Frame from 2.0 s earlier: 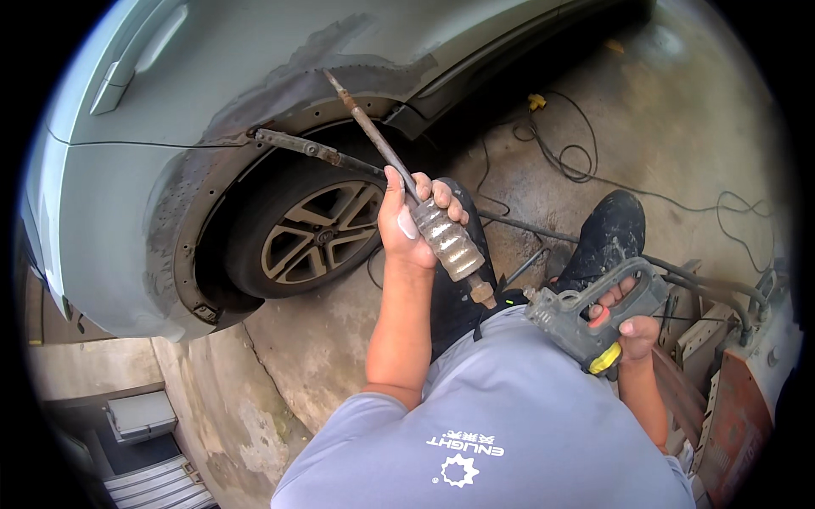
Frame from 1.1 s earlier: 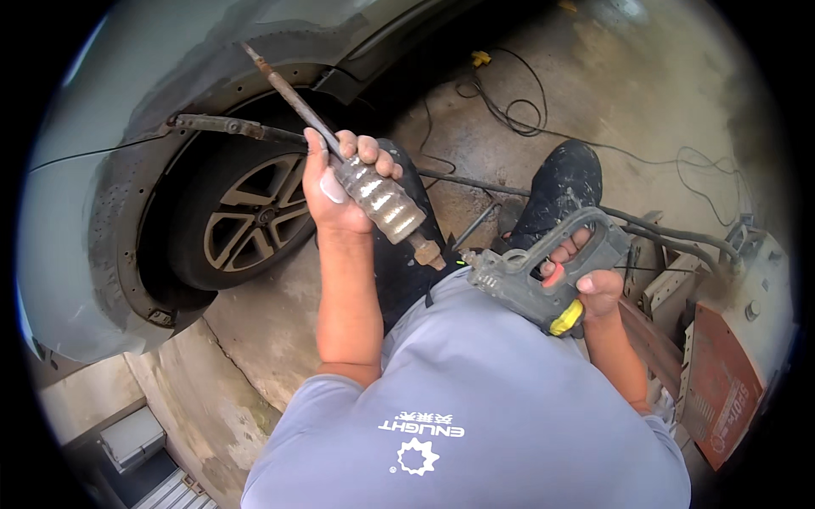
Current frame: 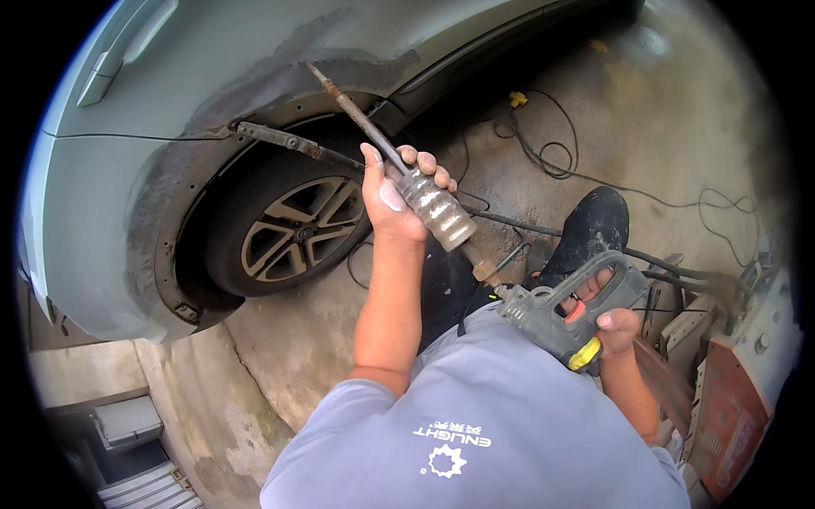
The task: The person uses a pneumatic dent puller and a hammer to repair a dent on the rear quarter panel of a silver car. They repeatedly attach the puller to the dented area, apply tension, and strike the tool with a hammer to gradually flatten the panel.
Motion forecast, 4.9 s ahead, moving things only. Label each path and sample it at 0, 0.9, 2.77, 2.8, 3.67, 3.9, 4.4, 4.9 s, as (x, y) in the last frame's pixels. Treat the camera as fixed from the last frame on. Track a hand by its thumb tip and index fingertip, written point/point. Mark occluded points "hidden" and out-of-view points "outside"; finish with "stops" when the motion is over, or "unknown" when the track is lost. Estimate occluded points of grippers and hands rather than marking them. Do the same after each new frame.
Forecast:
metal slide-hammer dent puller: (406, 176) (401, 194) (418, 194) (420, 195) (419, 185) (416, 179) (425, 179) (418, 182)
gray welding gun with red trigger: (567, 316) (575, 310) (562, 310) (564, 310) (568, 314) (569, 312) (574, 309) (582, 293)
left hand: (361, 143)/(405, 158) (386, 177)/(411, 201) (388, 164)/(420, 191) (387, 165)/(420, 191) (395, 162)/(427, 189) (383, 156)/(423, 173) (403, 164)/(438, 180) (401, 170)/(433, 194)
right hand: (604, 320)/(605, 285) (610, 310)/(605, 275) (601, 312)/(606, 288) (601, 312)/(607, 288) (605, 319)/(608, 289) (607, 319)/(611, 292) (609, 312)/(606, 279) (614, 294)/(615, 270)

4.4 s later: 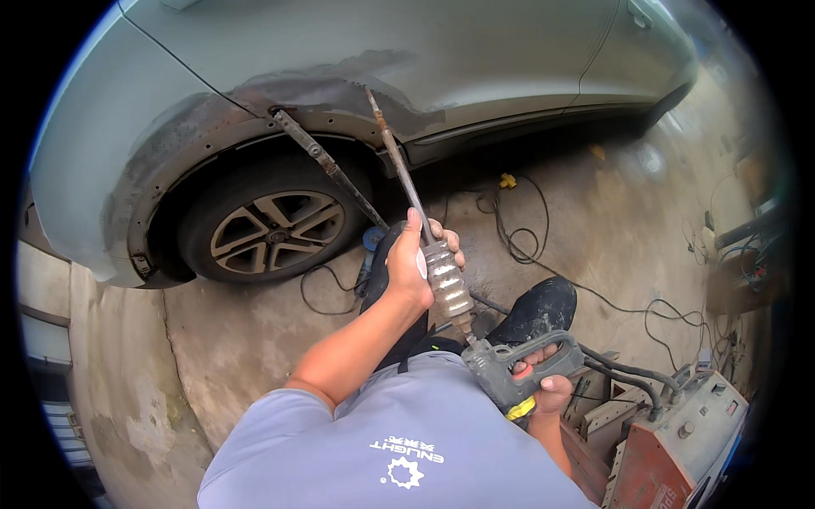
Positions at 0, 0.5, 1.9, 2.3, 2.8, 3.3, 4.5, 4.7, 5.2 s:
metal slide-hammer dent puller: (424, 229) (418, 230) (416, 239) (418, 239) (416, 231) (409, 208) (392, 230) (393, 230) (409, 243)
gray welding gun with red trigger: (516, 374) (526, 362) (520, 368) (517, 369) (517, 373) (517, 373) (484, 346) stops
left hand: (410, 210)/(434, 234) (407, 214)/(427, 244) (398, 208)/(422, 238) (399, 208)/(424, 237) (400, 209)/(426, 238) (388, 173)/(418, 199) (387, 205)/(400, 229) (392, 205)/(401, 227) (409, 222)/(415, 239)
right hand: (547, 382)/(550, 355) (555, 368)/(559, 349) (550, 374)/(553, 353) (547, 378)/(553, 357) (550, 384)/(555, 361) (549, 388)/(552, 359) (563, 386)/(574, 378) (543, 405)/(552, 400) (501, 382)/(504, 377)

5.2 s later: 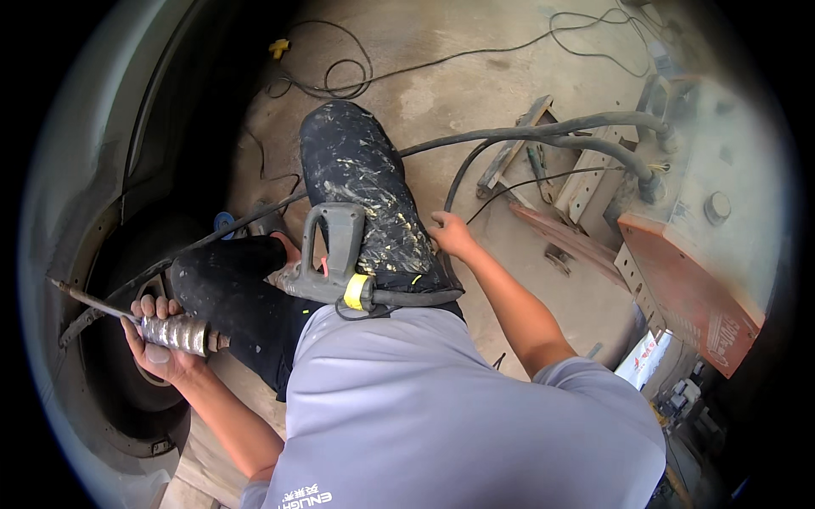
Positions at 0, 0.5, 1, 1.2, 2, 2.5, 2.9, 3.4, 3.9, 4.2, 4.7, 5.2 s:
metal slide-hammer dent puller: (143, 324) (150, 326) (143, 319) (145, 326) (134, 319) (138, 321) (133, 315) (127, 307) (139, 317) (140, 326) (139, 312) (143, 296)
steel body hammer: hidden hidden hidden hidden (203, 228) (203, 228) (203, 228) (203, 228) (239, 111) (269, 104) (355, 115) (363, 270)
left hand: (126, 320)/(142, 317) (134, 325)/(150, 326) (130, 313)/(145, 316) (130, 320)/(143, 318) (142, 322)/(159, 324) (160, 324)/(173, 326) unknown
right hand: (428, 229)/(432, 217) (409, 215)/(412, 213) (467, 272)/(467, 274) (449, 262)/(449, 265) (362, 184)/(363, 193) (356, 182)/(350, 191) (360, 179)/(352, 186) (373, 149)/(362, 153) (378, 145)/(373, 147) (393, 137)/(394, 138) (426, 163)/(430, 159) (447, 213)/(447, 213)

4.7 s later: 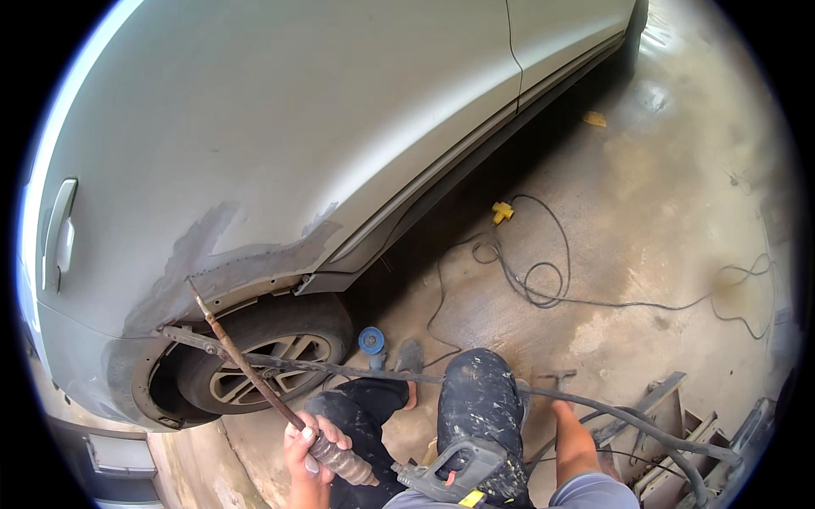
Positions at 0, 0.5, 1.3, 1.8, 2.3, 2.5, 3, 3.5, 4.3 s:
metal slide-hammer dent puller: (283, 407) (292, 392) (290, 381) (269, 396) (315, 372) (379, 311) (521, 246) (537, 254) (522, 260)
steel body hammer: (558, 388) outside (406, 468) (306, 397) (321, 400) (374, 355) (495, 288) (508, 293) (496, 302)
left hand: (306, 424)/(312, 429) (309, 408)/(313, 404) (310, 395)/(312, 393) (280, 421)/(295, 409) (303, 294)/(268, 233) (374, 62)/outside (491, 13)/outside (464, 115)/(476, 67) (461, 52)/(459, 2)
right hand: (555, 394)/(560, 391) (547, 449)/(547, 450) (413, 397)/(414, 372) (298, 432)/(282, 414) (319, 420)/(323, 383) (361, 365)/(365, 343) (501, 255)/(506, 255) (522, 261)/(525, 258) (508, 269)/(511, 267)

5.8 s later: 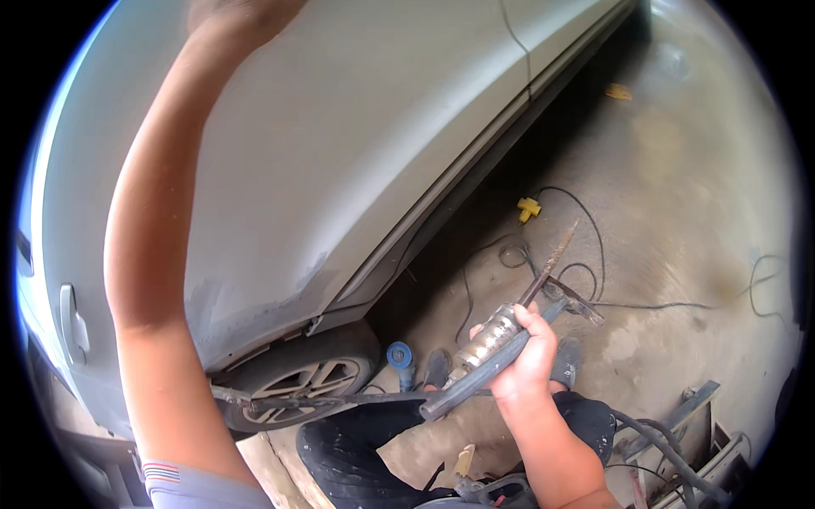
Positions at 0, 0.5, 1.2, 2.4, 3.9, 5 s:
metal slide-hammer dent puller: (526, 299) (518, 309) (538, 311) (542, 307) (405, 376) (302, 431)
steel body hammer: (504, 352) (492, 363) (517, 351) (512, 352) (425, 416) (350, 437)
left hand: outside (334, 257)/(328, 181) (359, 211)/(373, 129) (381, 249)/(370, 179) (286, 371)/(247, 361) (316, 454)/(346, 454)
right hand: (515, 308)/(517, 307) (510, 312)/(511, 314) (530, 314)/(523, 317) (528, 310)/(522, 324) (405, 395)/(404, 377) (347, 435)/(348, 432)

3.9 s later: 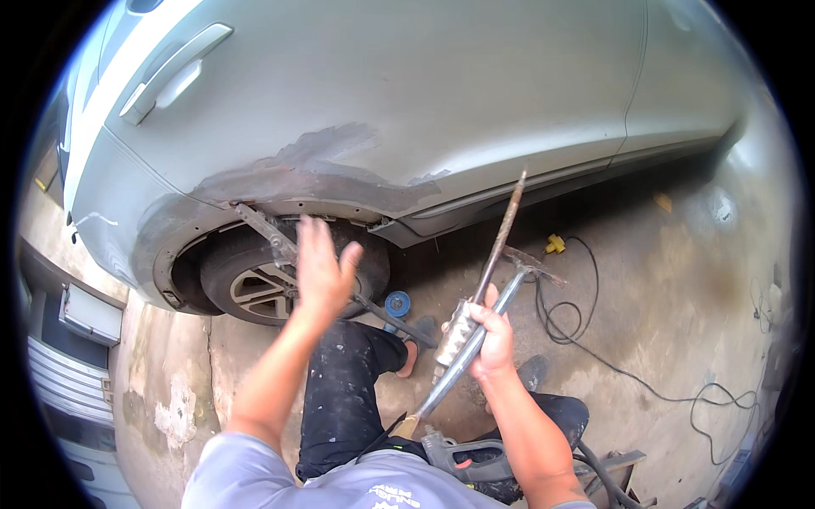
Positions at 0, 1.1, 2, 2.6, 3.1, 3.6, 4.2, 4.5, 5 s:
metal slide-hammer dent puller: (480, 293) (325, 314) (295, 327) (292, 330) stops
steel body hammer: (479, 333) (395, 331) (334, 258) (314, 275) (325, 245) (342, 244) (342, 250) (350, 257) (368, 251)
left hand: (354, 248)/(317, 220) (333, 341)/(362, 353) (305, 340)/(338, 351) (308, 343)/(340, 356) stops
right hand: (474, 308)/(477, 294) (388, 329)/(399, 324) (316, 263)/(337, 245) (297, 278)/(320, 262) (308, 256)/(333, 248) (322, 249)/(342, 242) (327, 257)/(340, 248) (331, 260)/(343, 258) (351, 242)/(355, 252)

